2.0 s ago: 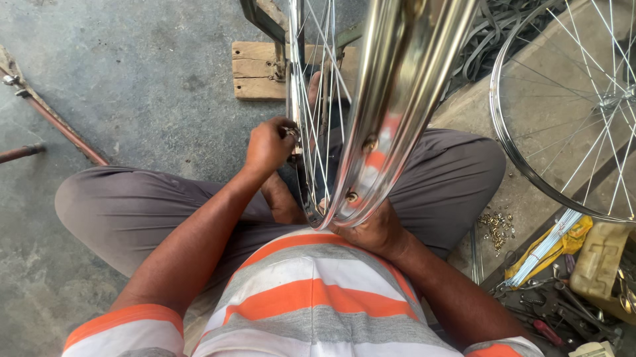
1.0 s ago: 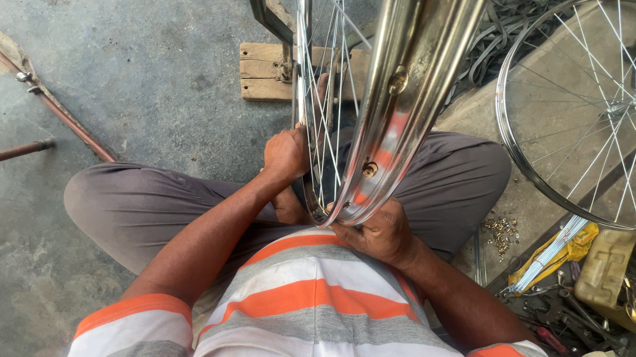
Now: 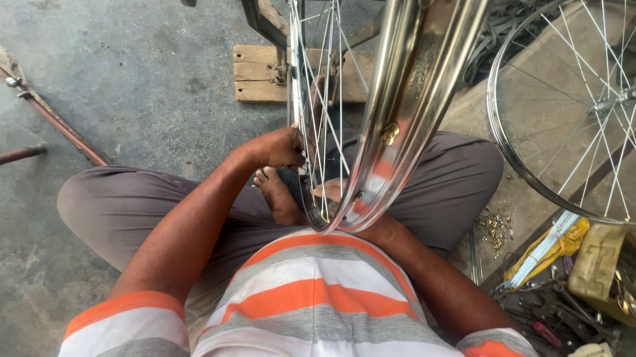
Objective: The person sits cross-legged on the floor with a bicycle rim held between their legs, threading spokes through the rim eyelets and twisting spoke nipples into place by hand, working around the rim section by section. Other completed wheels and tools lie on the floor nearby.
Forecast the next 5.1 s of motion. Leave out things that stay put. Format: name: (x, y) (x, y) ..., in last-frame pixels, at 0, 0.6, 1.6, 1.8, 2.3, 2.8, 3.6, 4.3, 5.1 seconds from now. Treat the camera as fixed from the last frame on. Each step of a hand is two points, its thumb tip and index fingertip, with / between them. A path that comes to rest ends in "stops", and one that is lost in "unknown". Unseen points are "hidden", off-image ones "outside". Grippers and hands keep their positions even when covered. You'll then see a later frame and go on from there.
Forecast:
chrome spoked bicycle wheel: (368, 99) (361, 101) (367, 99) (360, 98) (362, 99) (365, 33) outside (362, 102) outside
small round metal spoke key: (302, 163) (297, 140) (314, 179) (306, 162) (294, 146) (310, 146) (315, 138) (290, 130) (315, 166)
left hand: (302, 166)/(304, 165) (300, 147)/(305, 141) (309, 183)/(325, 174) (311, 168)/(309, 152) (298, 146)/(293, 134) (311, 151)/(308, 138) (315, 148)/(316, 137) (292, 137)/(294, 127) (318, 160)/(328, 153)
right hand: (320, 222)/(315, 194) (321, 218)/(319, 195) (330, 234)/(333, 216) (322, 220)/(328, 201) (323, 224)/(329, 205) (341, 214)/(344, 201) (343, 204)/(344, 194) (323, 223)/(330, 204) (342, 217)/(345, 202)

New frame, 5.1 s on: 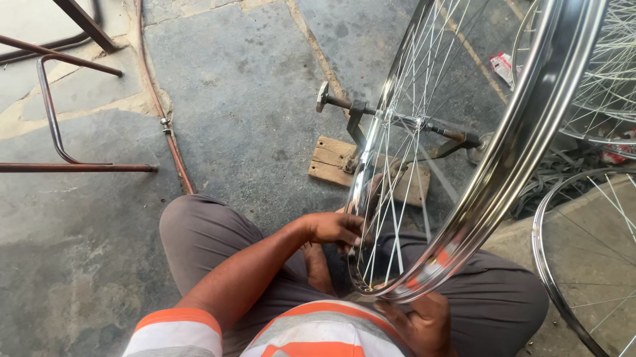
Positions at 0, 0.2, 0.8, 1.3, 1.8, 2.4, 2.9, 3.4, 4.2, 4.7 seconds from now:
chrome spoked bicycle wheel: (457, 139) (459, 136) (453, 130) (443, 120) (446, 122) (444, 121) (445, 124) (415, 201) (449, 147) (422, 208)
small round metal spoke key: (356, 248) (365, 260) hidden hidden (359, 252) (362, 252) (348, 233) (337, 219) (356, 228) (346, 245)
left hand: (361, 243)/(371, 240) (358, 255)/(376, 256) (372, 249)/(373, 226) (368, 244)/(361, 231) (361, 255)/(370, 245) (359, 254)/(378, 247) (367, 249)/(362, 228) (342, 224)/(344, 215) (359, 235)/(361, 223) (347, 241)/(357, 239)
right hand: (376, 302)/(382, 288) (381, 299)/(389, 286) (370, 289)/(375, 278) (367, 287)/(370, 275) (374, 288)/(374, 276) (379, 288)/(380, 273) (368, 286)/(373, 275) (364, 300)/(370, 288) (371, 294)/(377, 285) (357, 308)/(368, 286)

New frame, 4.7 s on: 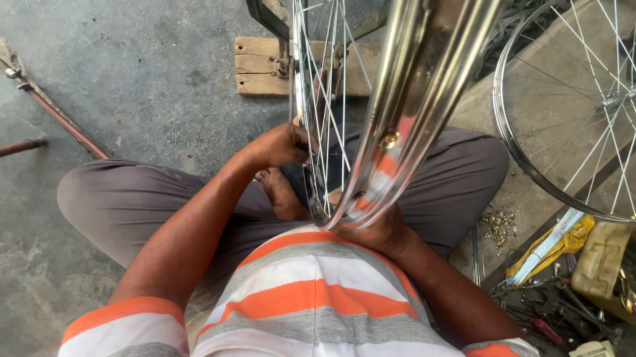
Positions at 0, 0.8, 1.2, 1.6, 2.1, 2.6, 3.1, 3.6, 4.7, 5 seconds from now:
small round metal spoke key: (306, 162) (303, 149) (304, 151) (305, 153) (308, 158) (300, 143) (292, 128) (300, 142) (302, 147) (302, 148)
left hand: (306, 157)/(316, 152) (306, 143)/(308, 137) (313, 148)/(308, 137) (313, 151)/(308, 142) (309, 160)/(324, 141) (319, 154)/(307, 144) (291, 131)/(293, 120) (305, 145)/(304, 137) stops
right hand: (326, 225)/(332, 201) (327, 214)/(332, 193) (324, 217)/(327, 201) (327, 219)/(333, 199) (329, 219)/(335, 203) (325, 220)/(331, 203) (329, 206)/(330, 188) (328, 213)/(329, 193) (323, 203)/(327, 187) (320, 221)/(331, 196)

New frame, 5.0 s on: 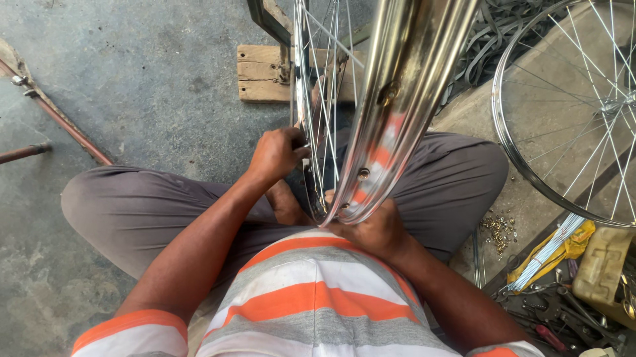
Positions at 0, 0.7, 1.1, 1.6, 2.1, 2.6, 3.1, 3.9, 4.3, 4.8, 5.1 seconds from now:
chrome spoked bicycle wheel: (364, 99) (361, 100) (365, 102) (361, 64) (354, 10) outside outside (357, 77) (358, 89) (362, 91) (356, 92)
small round metal spoke key: (303, 154) (271, 120) (274, 121) hidden hidden hidden hidden hidden hidden hidden hidden
left hand: (307, 148)/(300, 142) (270, 117)/(275, 106) (280, 120)/(281, 112) outside outside (272, 124)/(260, 105) (280, 151)/(279, 153) (286, 149)/(283, 145) (285, 147)/(280, 146) (286, 145)/(281, 152) (284, 144)/(280, 152)
right hand: (321, 226)/(331, 201) (322, 211)/(329, 200) (323, 214)/(332, 202) (412, 19)/(415, 14) (332, 131)/(332, 113) (330, 161)/(329, 153) (328, 153)/(328, 154) (320, 137)/(318, 124) (328, 145)/(328, 134) stops

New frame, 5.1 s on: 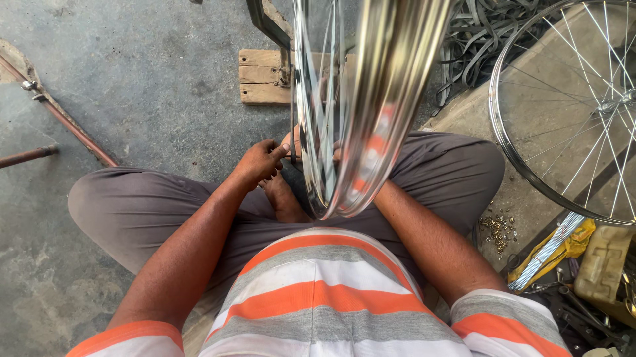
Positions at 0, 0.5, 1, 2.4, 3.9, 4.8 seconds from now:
chrome spoked bicycle wheel: (356, 94) (356, 93) (356, 94) (353, 78) (362, 102) (368, 96)
left hand: (285, 146)/(281, 153) (284, 146)/(280, 152) (288, 148)/(284, 159) (306, 200)/(305, 183) (306, 206)/(309, 190) (310, 211)/(310, 192)
right hand: (329, 144)/(330, 138) (329, 143)/(331, 138) (331, 142)/(332, 140) (355, 3)/outside (353, 15)/outside (349, 113)/(349, 101)

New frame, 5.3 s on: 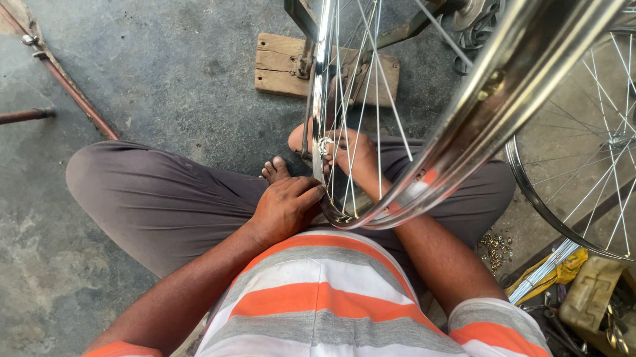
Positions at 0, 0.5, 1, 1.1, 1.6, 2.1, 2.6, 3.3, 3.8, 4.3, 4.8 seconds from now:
chrome spoked bicycle wheel: (417, 94) (430, 92) (403, 107) (392, 112) (379, 116) (383, 109) (378, 110) (372, 109) (374, 104) (369, 106) (393, 114)
small round metal spoke key: (326, 147) (328, 145) (320, 153) (318, 151) (311, 163) (320, 172) hidden hidden (324, 181) (310, 158) (298, 137)
left hand: (321, 205)/(321, 191) (320, 205)/(321, 191) (313, 207)/(315, 186) (304, 168)/(311, 160) (315, 164)/(315, 155) (318, 172)/(335, 156) (318, 162)/(324, 136) (316, 172)/(311, 153) (316, 181)/(334, 172) (317, 169)/(322, 144) (300, 140)/(305, 127)
right hand: (326, 145)/(326, 135) (325, 154)/(330, 142) (325, 154)/(312, 151) (321, 154)/(314, 150) (327, 209)/(324, 184) (330, 217)/(334, 202) (330, 204)/(334, 196) (330, 206)/(334, 196) (331, 221)/(337, 211) (330, 204)/(338, 199) (331, 213)/(333, 199)

